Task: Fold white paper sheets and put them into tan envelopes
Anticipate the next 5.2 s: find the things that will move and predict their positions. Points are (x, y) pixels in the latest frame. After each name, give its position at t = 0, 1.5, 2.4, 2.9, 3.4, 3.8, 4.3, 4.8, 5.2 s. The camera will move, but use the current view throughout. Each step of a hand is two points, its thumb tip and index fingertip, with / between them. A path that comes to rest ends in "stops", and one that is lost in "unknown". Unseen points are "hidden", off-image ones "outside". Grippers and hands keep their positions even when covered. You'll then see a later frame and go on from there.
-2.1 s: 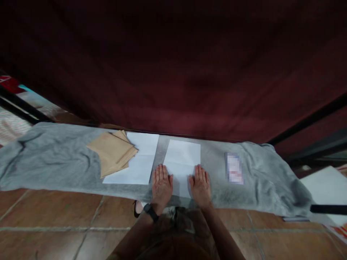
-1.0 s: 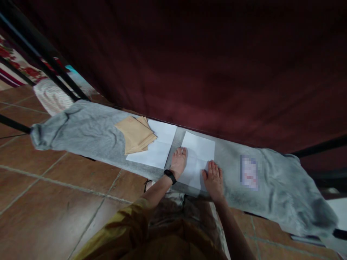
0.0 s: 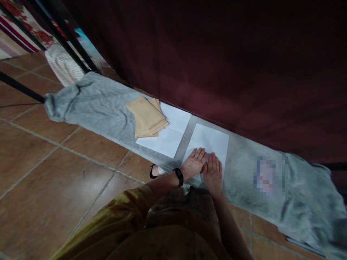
left hand: (203, 163)/(207, 154) (204, 143)/(207, 134) (203, 142)/(203, 134) (204, 172)/(207, 162) (194, 167)/(196, 154) (194, 166)/(196, 153) (194, 165)/(195, 153) (208, 151)/(212, 142) (205, 138)/(206, 130)
right hand: (206, 166)/(209, 155) (208, 138)/(209, 132) (209, 165)/(216, 156) (213, 169)/(217, 160) (210, 172)/(218, 163) (217, 175)/(225, 166) (214, 172)/(221, 164) (211, 146)/(210, 139) (214, 140)/(217, 134)

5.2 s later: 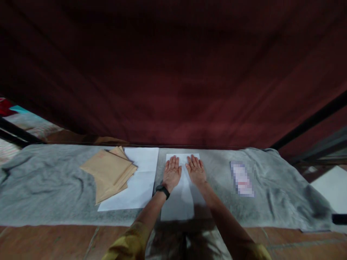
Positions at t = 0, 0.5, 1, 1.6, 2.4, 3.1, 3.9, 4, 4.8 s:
left hand: (179, 168)/(178, 158) (177, 166)/(178, 158) (183, 168)/(178, 157) (180, 171)/(176, 161) (183, 202)/(183, 188) (178, 204)/(176, 189) (191, 181)/(187, 170) (187, 179)/(184, 168) (181, 168)/(181, 159)
right hand: (188, 165)/(188, 158) (179, 163)/(180, 156) (194, 164)/(199, 157) (194, 190)/(197, 177) (188, 199)/(187, 186) (195, 203)/(199, 188) (198, 204)/(202, 189) (198, 200)/(201, 186) (185, 164)/(185, 158)

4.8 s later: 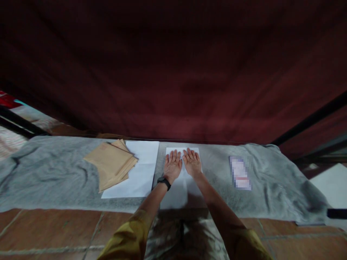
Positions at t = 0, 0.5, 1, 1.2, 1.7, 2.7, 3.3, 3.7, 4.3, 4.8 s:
left hand: (180, 162)/(180, 153) (175, 158)/(171, 150) (175, 158)/(172, 151) (173, 158)/(169, 151) (185, 188)/(184, 176) (171, 192)/(168, 179) (180, 194)/(178, 180) (174, 189)/(170, 176) (179, 169)/(178, 159) (182, 162)/(183, 154)
right hand: (184, 157)/(184, 152) (196, 157)/(198, 150) (184, 170)/(187, 161) (191, 170)/(195, 161) (193, 169)/(196, 161) (199, 190)/(204, 178) (192, 194)/(194, 181) (198, 190)/(202, 179) (189, 167)/(190, 159) (184, 158)/(183, 153)

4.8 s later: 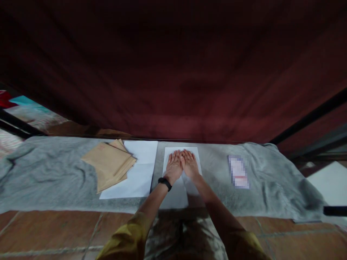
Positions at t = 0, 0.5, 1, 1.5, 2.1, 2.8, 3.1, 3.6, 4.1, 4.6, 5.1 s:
white paper sheet: (182, 174) (182, 174) (182, 174) (181, 175) (182, 177) (181, 184) (183, 178) (182, 175) stops
left hand: (181, 162)/(181, 154) (178, 157)/(177, 150) (173, 160)/(169, 152) (171, 201)/(172, 187) (163, 208)/(172, 198) (163, 197)/(163, 190) (163, 189)/(163, 191) (163, 184)/(161, 175) (163, 187)/(167, 177) (180, 185)/(183, 173) (177, 178)/(174, 167)
right hand: (183, 158)/(182, 153) (185, 155)/(186, 148) (197, 161)/(201, 154) (201, 192)/(200, 179) (202, 204)/(200, 191) (207, 198)/(200, 193) (205, 188)/(202, 188) (204, 184)/(203, 176) (203, 185)/(202, 176) (183, 184)/(180, 174) (193, 183)/(194, 171)

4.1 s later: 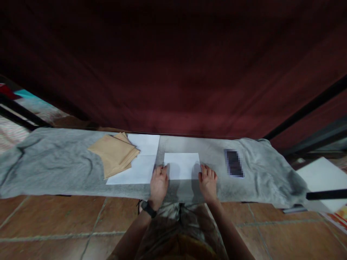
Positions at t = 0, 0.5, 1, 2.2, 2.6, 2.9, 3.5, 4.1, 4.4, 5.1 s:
left hand: (165, 174)/(169, 166) (180, 174)/(183, 163) (177, 168)/(175, 158) (179, 165)/(179, 155) (181, 165)/(178, 156) (180, 165)/(178, 157) (183, 170)/(186, 160) (181, 174)/(180, 164) (181, 174)/(180, 164) (175, 171)/(173, 161)
right hand: (201, 173)/(200, 166) (183, 173)/(180, 164) (192, 172)/(193, 162) (185, 160)/(186, 153) (192, 162)/(195, 155) (192, 162)/(195, 154) (187, 164)/(186, 157) (192, 169)/(194, 159) (191, 171)/(193, 160) (190, 177)/(194, 166)

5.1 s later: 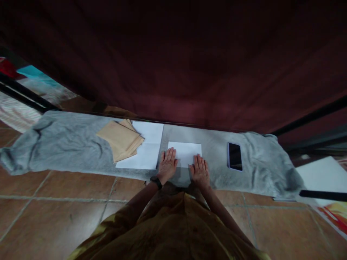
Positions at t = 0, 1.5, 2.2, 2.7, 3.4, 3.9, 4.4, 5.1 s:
left hand: (177, 160)/(175, 151) (175, 153)/(173, 144) (181, 163)/(182, 153) (178, 164)/(176, 153) (182, 165)/(182, 155) (184, 157)/(185, 149) (180, 156)/(182, 148) (178, 154)/(178, 145)
right hand: (191, 167)/(195, 157) (197, 154)/(200, 146) (188, 162)/(191, 153) (195, 163)/(198, 154) (187, 165)/(188, 156) (187, 165)/(188, 156) (183, 155)/(183, 148) (193, 155)/(196, 147)

